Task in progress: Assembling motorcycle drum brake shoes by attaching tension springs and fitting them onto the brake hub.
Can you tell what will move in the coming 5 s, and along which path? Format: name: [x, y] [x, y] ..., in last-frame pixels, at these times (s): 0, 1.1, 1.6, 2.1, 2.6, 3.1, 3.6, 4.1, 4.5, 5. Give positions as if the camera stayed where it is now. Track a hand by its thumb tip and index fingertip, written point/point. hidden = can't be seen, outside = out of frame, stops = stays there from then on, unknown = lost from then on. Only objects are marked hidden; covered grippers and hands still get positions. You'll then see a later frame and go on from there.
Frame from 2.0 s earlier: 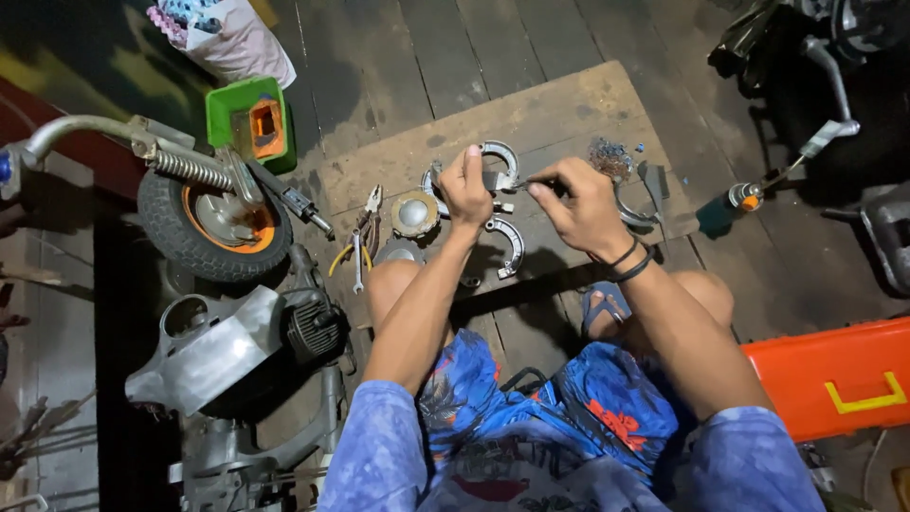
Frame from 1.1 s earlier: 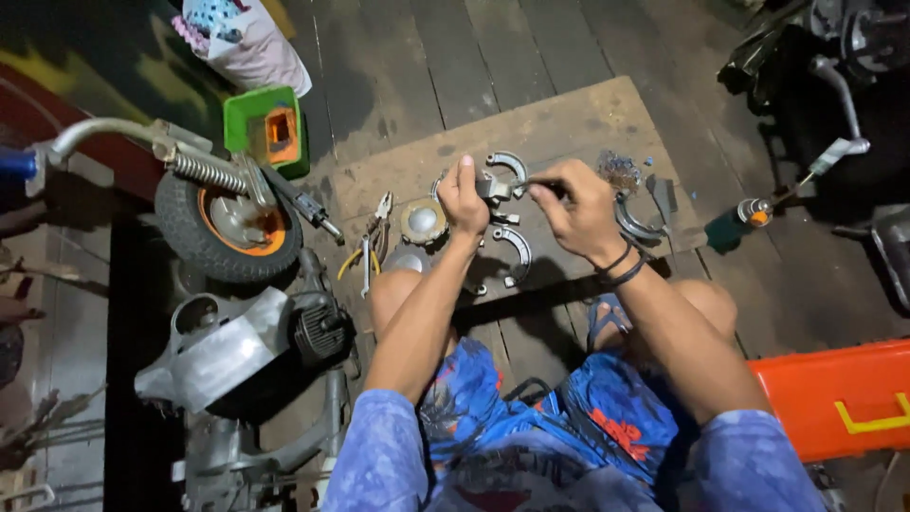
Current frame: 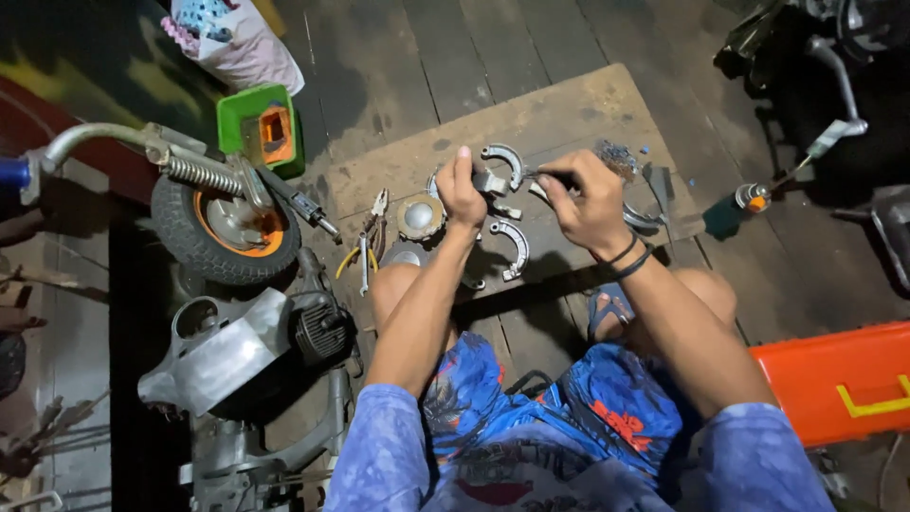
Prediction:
small dark scraping tool: [543, 172] [553, 170] [555, 180] [559, 178] [562, 174] [559, 175] [558, 183] [543, 190] [554, 177] [553, 188]
left hand: [465, 151]/[485, 178] [476, 152]/[487, 180] [485, 156]/[486, 188] [492, 158]/[490, 187] [496, 157]/[500, 180] [495, 159]/[498, 184] [499, 162]/[498, 187] [496, 162]/[495, 186] [495, 160]/[493, 186] [505, 161]/[495, 193]
right hand: [546, 176]/[540, 171] [556, 172]/[558, 168] [549, 181]/[553, 176] [550, 179]/[555, 174] [554, 175]/[561, 168] [553, 176]/[559, 170] [552, 183]/[559, 177] [539, 193]/[543, 189] [551, 178]/[551, 168] [546, 190]/[553, 184]

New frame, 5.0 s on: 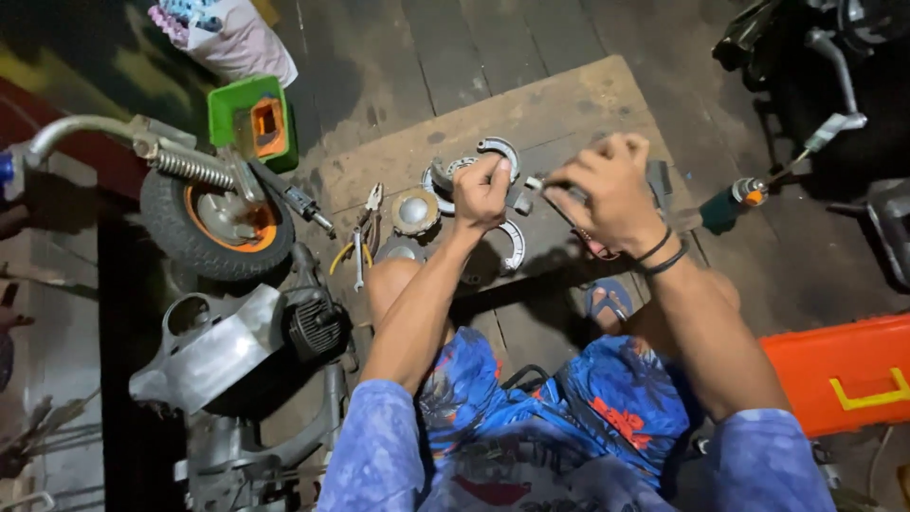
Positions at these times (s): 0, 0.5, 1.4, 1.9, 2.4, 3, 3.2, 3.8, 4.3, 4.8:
curved grey metal brake shoe: [489, 188] [488, 190] [485, 193] [487, 190] [489, 191] [496, 192] [494, 193] [533, 171] [523, 180] [517, 176]
small dark scraping tool: [553, 186] [542, 198] [557, 182] [547, 195] [539, 200] [559, 164] [547, 196] [622, 145] [592, 157] [582, 147]
left hand: [504, 159]/[494, 191] [503, 161]/[492, 195] [514, 164]/[501, 192] [510, 163]/[498, 192] [513, 163]/[500, 193] [484, 161]/[489, 189] [482, 162]/[492, 188] [508, 166]/[516, 142] [539, 195]/[526, 165] [541, 179]/[517, 166]
right hand: [546, 189]/[553, 182] [539, 202]/[541, 194] [550, 187]/[558, 182] [540, 198]/[549, 194] [534, 203]/[544, 200] [564, 172]/[557, 167] [521, 219]/[529, 191] [597, 138]/[605, 160] [574, 155]/[588, 183] [580, 157]/[580, 160]

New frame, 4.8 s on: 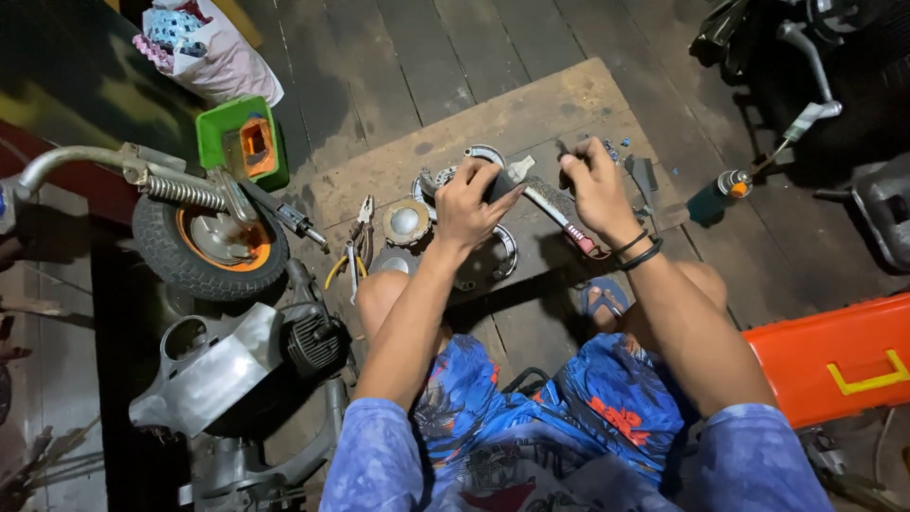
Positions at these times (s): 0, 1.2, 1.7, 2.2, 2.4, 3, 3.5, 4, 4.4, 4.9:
curved grey metal brake shoe: [500, 182] [513, 195] [505, 186] [501, 189] [491, 182] [492, 178] [497, 183] [496, 178] [489, 182] [474, 180]
small dark scraping tool: [564, 149] [558, 161] [547, 171] [534, 184] [553, 171] [545, 176] [534, 173] [539, 175] [554, 160] [546, 190]
left hand: [524, 184]/[500, 173] [514, 197]/[514, 198] [520, 195]/[505, 181] [517, 200]/[501, 188] [509, 190]/[491, 182] [506, 187]/[489, 179] [515, 190]/[497, 179] [514, 184]/[496, 179] [507, 188]/[486, 182] [491, 184]/[479, 178]
right hand: [563, 159]/[563, 162] [539, 173]/[544, 163] [548, 173]/[549, 170] [534, 189]/[535, 182] [549, 173]/[554, 171] [544, 180]/[550, 177] [529, 175]/[536, 170] [541, 178]/[549, 176] [554, 165]/[563, 162] [544, 201]/[550, 192]

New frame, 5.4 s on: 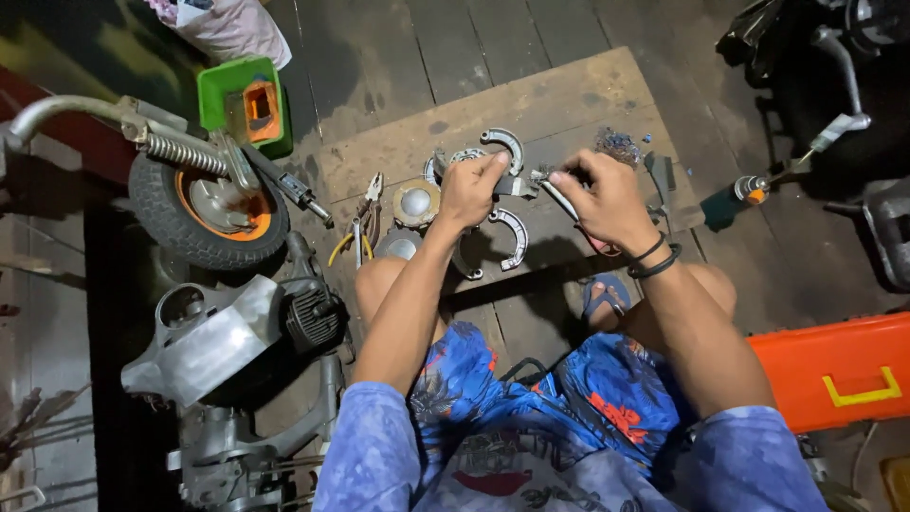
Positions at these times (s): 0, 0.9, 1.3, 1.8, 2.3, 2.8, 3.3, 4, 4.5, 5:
curved grey metal brake shoe: [500, 185] [486, 193] [484, 196] [488, 198] [487, 196] [487, 199] [485, 195] [483, 190] [480, 187] [480, 182]
small dark scraping tool: [563, 172] [566, 177] [563, 182] [564, 181] [567, 183] [556, 197] [557, 193] [565, 170] [568, 171] [550, 178]
left hand: [500, 158]/[487, 191] [506, 168]/[483, 198] [506, 169]/[486, 203] [514, 175]/[488, 201] [513, 168]/[489, 199] [515, 172]/[486, 203] [505, 166]/[485, 200] stops
right hand: [554, 178]/[564, 177] [552, 182]/[569, 183] [550, 186]/[569, 182] [552, 188]/[571, 183] [553, 191]/[574, 185] [543, 210]/[555, 203] [544, 206]/[554, 202] [556, 180]/[569, 176] [564, 178]/[578, 173] [537, 186]/[552, 186]

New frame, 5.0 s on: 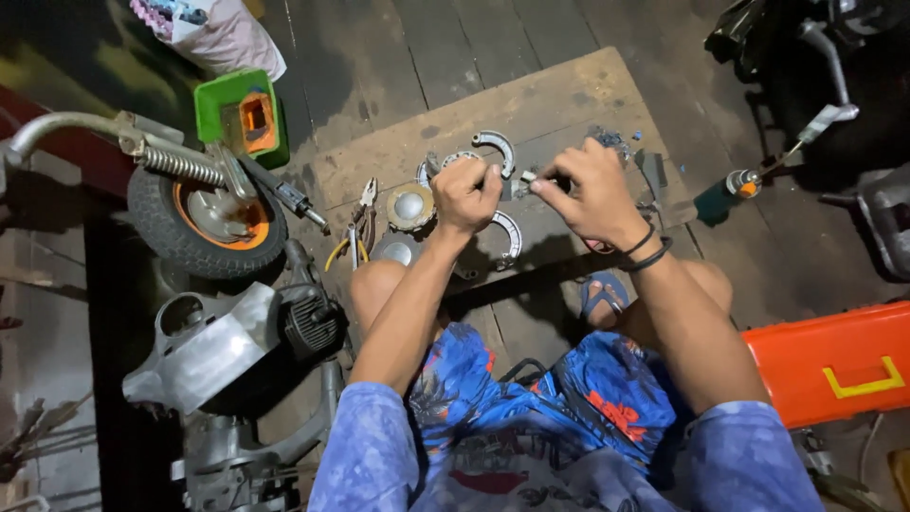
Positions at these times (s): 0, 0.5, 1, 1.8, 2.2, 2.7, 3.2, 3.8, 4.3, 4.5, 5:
curved grey metal brake shoe: [475, 183] [472, 184] [472, 189] [478, 192] [482, 187] [502, 205] [505, 206] [505, 208] [514, 204] stops
small dark scraping tool: [545, 178] [562, 167] [561, 173] [560, 173] [564, 157] [556, 161] [560, 159] [564, 154] [569, 146] stops
left hand: [496, 163]/[478, 194] [489, 159]/[475, 193] [487, 162]/[474, 198] [503, 167]/[486, 200] [461, 140]/[485, 173] [508, 162]/[507, 177] [516, 167]/[513, 185] [516, 163]/[518, 183] [514, 170]/[519, 175] [515, 172]/[520, 174] [517, 173]/[528, 177]
right hand: [531, 186]/[547, 186] [549, 170]/[567, 179] [550, 177]/[566, 181] [551, 178]/[562, 180] [566, 160]/[570, 159] [547, 175]/[549, 161] [550, 173]/[552, 170] [550, 164]/[557, 173] [556, 157]/[563, 170] [561, 153]/[567, 166] [561, 150]/[568, 161]

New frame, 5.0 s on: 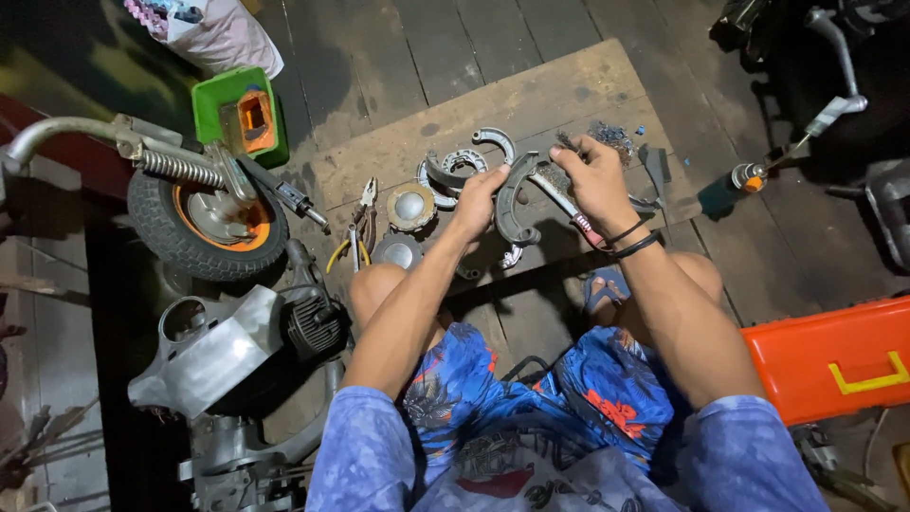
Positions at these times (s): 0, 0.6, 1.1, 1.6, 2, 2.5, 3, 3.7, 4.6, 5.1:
small dark scraping tool: [567, 142] [569, 141] [546, 157] [543, 168] [537, 177] [528, 188] [535, 172] [530, 176] stops
left hand: [511, 172]/[523, 177] [504, 162]/[517, 166] [499, 165]/[511, 169] [505, 176]/[512, 178] [506, 170]/[517, 175] [502, 170]/[513, 176] [500, 167]/[509, 173] [499, 166]/[508, 175] [499, 162]/[511, 162] [499, 157]/[510, 158]
right hand: [556, 149]/[563, 160] [557, 149]/[563, 150] [546, 169]/[549, 155] [541, 170]/[547, 165] [533, 178]/[543, 177] [530, 198]/[548, 201] [537, 175]/[548, 177] [531, 181]/[543, 180] [526, 196]/[543, 197] [531, 186]/[546, 195]

